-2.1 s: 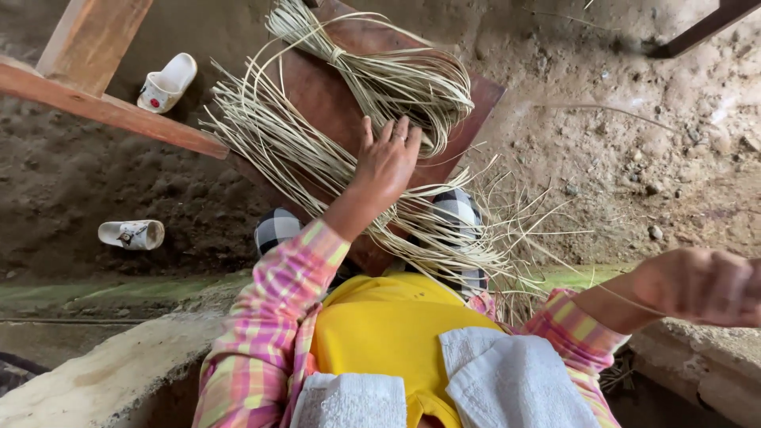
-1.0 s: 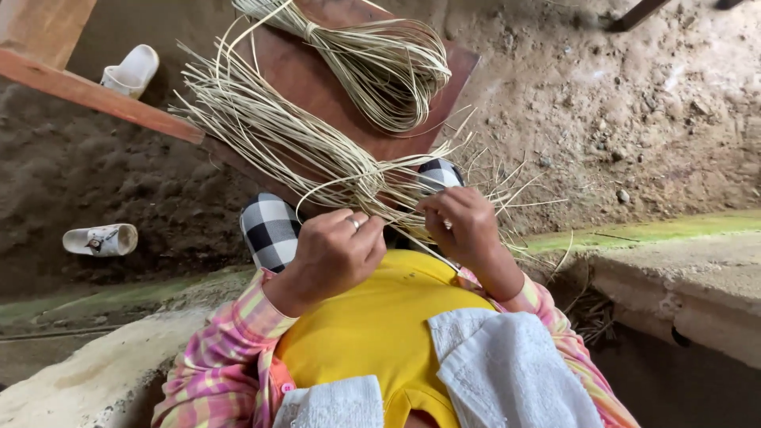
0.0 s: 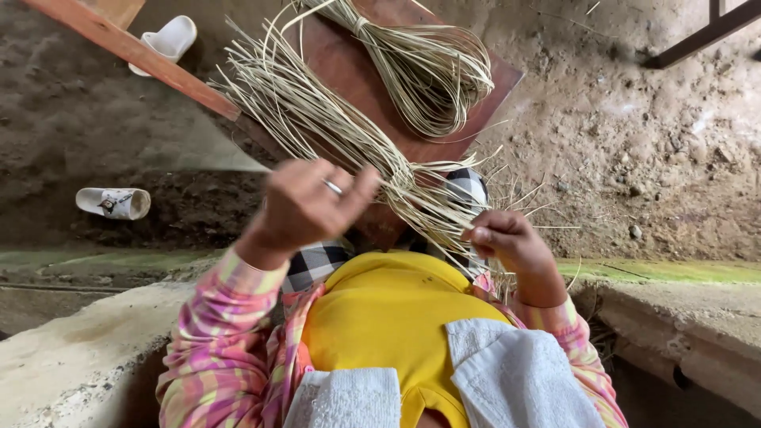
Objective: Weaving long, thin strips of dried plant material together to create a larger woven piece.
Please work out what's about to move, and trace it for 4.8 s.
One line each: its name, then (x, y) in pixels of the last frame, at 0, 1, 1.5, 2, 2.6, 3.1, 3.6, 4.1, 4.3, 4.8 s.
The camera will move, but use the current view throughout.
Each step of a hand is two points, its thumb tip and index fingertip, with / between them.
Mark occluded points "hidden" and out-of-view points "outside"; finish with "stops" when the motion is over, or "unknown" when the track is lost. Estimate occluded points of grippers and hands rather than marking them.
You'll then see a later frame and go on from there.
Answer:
partly woven piece of dried strips: (378, 157) (378, 157) (378, 157) (378, 157) (378, 157) (368, 162) (375, 159) (373, 141) (376, 140) (380, 144)
single thin dried plant strip: (416, 212) (425, 183) (369, 178) (396, 206) (365, 171) (350, 156) hidden hidden hidden hidden
left hand: (358, 181)/(364, 171) (390, 200)/(380, 211) (311, 159)/(315, 160) (382, 184)/(388, 182) (269, 109)/(280, 109) (255, 103)/(268, 108) (272, 108)/(263, 98) (412, 170)/(404, 167) (409, 171)/(406, 169) (399, 170)/(399, 169)
right hand: (473, 232)/(468, 240) (508, 172)/(501, 156) (473, 197)/(466, 197) (406, 216)/(403, 214) (439, 209)/(435, 213) (422, 187)/(420, 184) (419, 174)/(417, 168) (419, 169)/(416, 167) stops

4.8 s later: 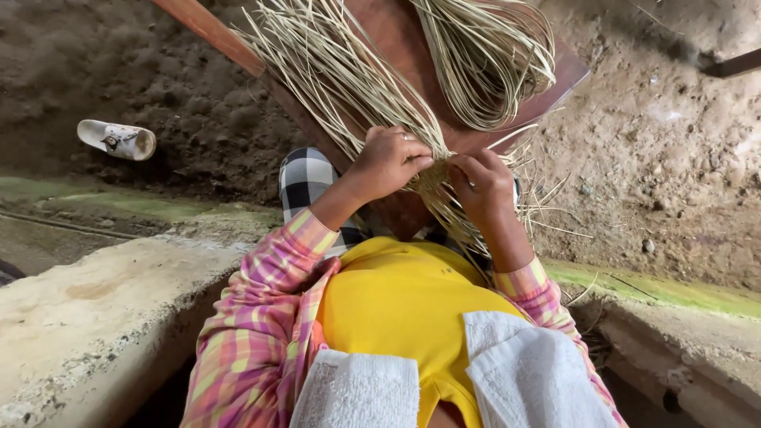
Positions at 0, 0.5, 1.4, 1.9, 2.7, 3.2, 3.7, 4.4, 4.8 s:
partly woven piece of dried strips: (419, 131) (421, 131) (414, 138) (413, 141) (411, 149) (414, 142) (412, 143) stops
left hand: (433, 162)/(433, 160) (427, 153)/(430, 153) (421, 169)/(426, 166) (421, 168)/(422, 165) (418, 178)/(419, 176) (419, 172)/(420, 167) (419, 168)/(419, 167) (416, 173)/(410, 173) (414, 171)/(411, 175)
right hand: (450, 163)/(447, 160) (443, 159)/(442, 153) (429, 166)/(434, 159) (426, 191)/(429, 188) (422, 188)/(426, 183) (436, 171)/(446, 160) (427, 189)/(438, 184) (426, 188)/(444, 192) (427, 186)/(442, 194)

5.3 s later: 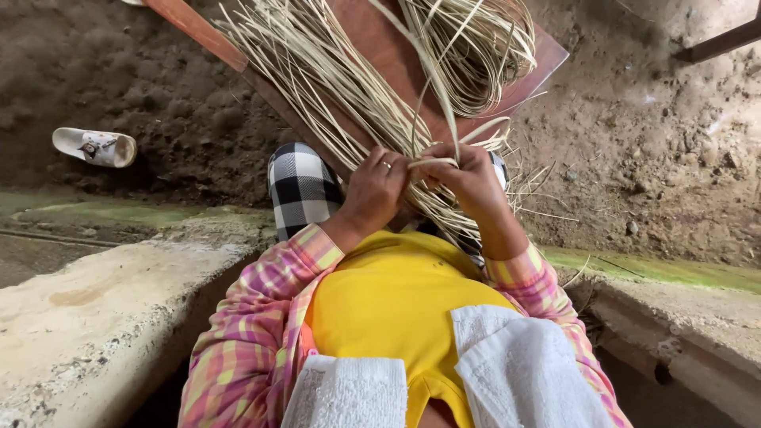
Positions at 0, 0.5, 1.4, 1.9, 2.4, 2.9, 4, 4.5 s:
left hand: (414, 168)/(409, 168) (413, 148)/(403, 159) (417, 159)/(405, 163) (337, 32)/(335, 33) outside (416, 158)/(398, 155) (406, 158)/(404, 157) (374, 77)/(366, 99)
right hand: (420, 164)/(417, 156) (415, 177)/(440, 175) (424, 195)/(435, 179) (440, 203)/(446, 211) (461, 181)/(457, 177) (411, 181)/(413, 175) (403, 156)/(399, 136) (395, 166)/(399, 158)

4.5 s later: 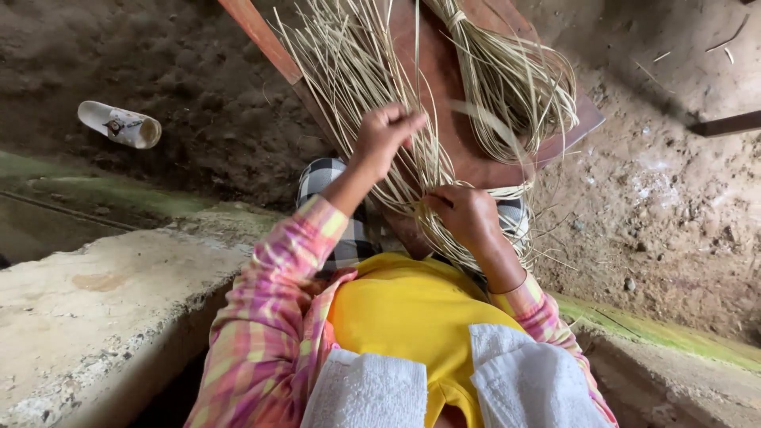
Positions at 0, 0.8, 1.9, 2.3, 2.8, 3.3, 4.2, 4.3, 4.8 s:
single thin dried plant strip: hidden hidden hidden (540, 144) (568, 185) (686, 281) (471, 252) (472, 262) (464, 193)
left hand: (427, 116)/(415, 134) outside (499, 236)/(486, 179) (496, 173)/(503, 146) (470, 131)/(472, 116) (530, 297)/(578, 288) (463, 248)/(462, 244) (469, 255)/(469, 249) (408, 202)/(406, 189)
right hand: (427, 198)/(432, 191) (435, 196)/(441, 179) (506, 197)/(501, 188) (529, 153)/(528, 153) (615, 235)/(619, 250) (609, 339)/(608, 343) (488, 253)/(477, 247) (474, 255)/(458, 254) (578, 227)/(579, 232)

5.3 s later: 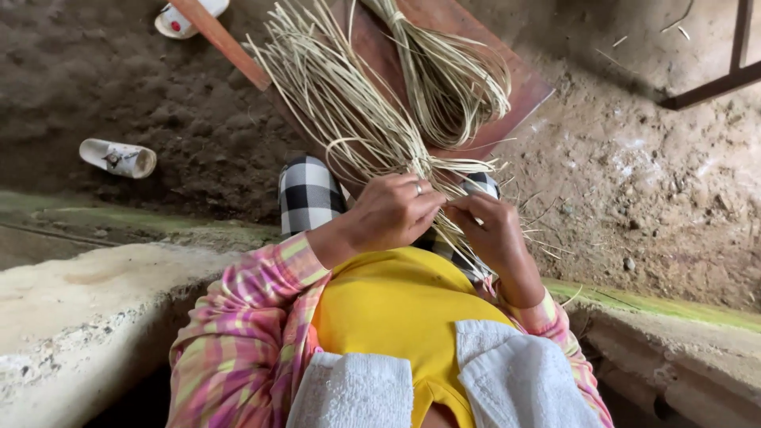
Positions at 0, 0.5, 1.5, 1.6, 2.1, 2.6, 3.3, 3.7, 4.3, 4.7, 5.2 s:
partly woven piece of dried strips: (402, 145) (402, 145) (402, 145) (402, 145) (402, 145) (402, 145) (402, 145) (406, 144) (401, 144) (393, 127) (403, 131)
single thin dried plant strip: (445, 201) (422, 164) (421, 189) (381, 157) (418, 152) (407, 157) (387, 134) hidden hidden hidden hidden
left hand: (440, 206)/(440, 201) (321, 111)/(321, 109) (427, 183)/(422, 182) (406, 155)/(402, 155) (430, 161)/(428, 154) (326, 69)/(334, 70) (276, 21)/(281, 18) (273, 26)/(275, 30) unknown
right hand: (447, 210)/(448, 211) (532, 209)/(530, 210) (450, 203)/(444, 197) (485, 192)/(480, 187) (482, 182)/(478, 167) (483, 229)/(479, 235) (478, 200)/(479, 192) (458, 188)/(458, 185) (447, 179)/(445, 171) (444, 167)/(445, 163) (440, 164)/(440, 157)

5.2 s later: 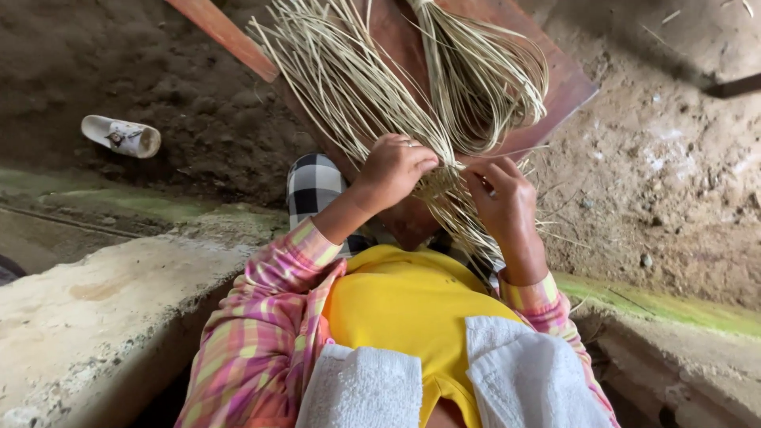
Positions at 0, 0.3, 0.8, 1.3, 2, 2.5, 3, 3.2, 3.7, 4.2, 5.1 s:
partly woven piece of dried strips: (426, 138) (430, 133) (429, 130) (426, 149) (424, 162) (424, 163) (421, 172) (420, 166) (426, 160) (423, 162) (433, 148)
left hand: (440, 167)/(436, 166) (442, 167)/(437, 164) (437, 164)/(437, 157) (437, 181)/(433, 178) (427, 186)/(427, 187) (424, 186)/(426, 183) (423, 186)/(420, 185) (423, 186)/(420, 191) (427, 177)/(415, 186) (428, 184)/(412, 186) (437, 167)/(418, 183)
right hand: (464, 175)/(465, 168) (455, 169)/(452, 160) (450, 164)/(450, 157) (440, 173)/(442, 164) (428, 210)/(432, 206) (435, 203)/(438, 201) (524, 195)/(528, 194) (527, 152)/(583, 119) (440, 194)/(449, 197) (414, 235)/(415, 232) (446, 184)/(448, 181)

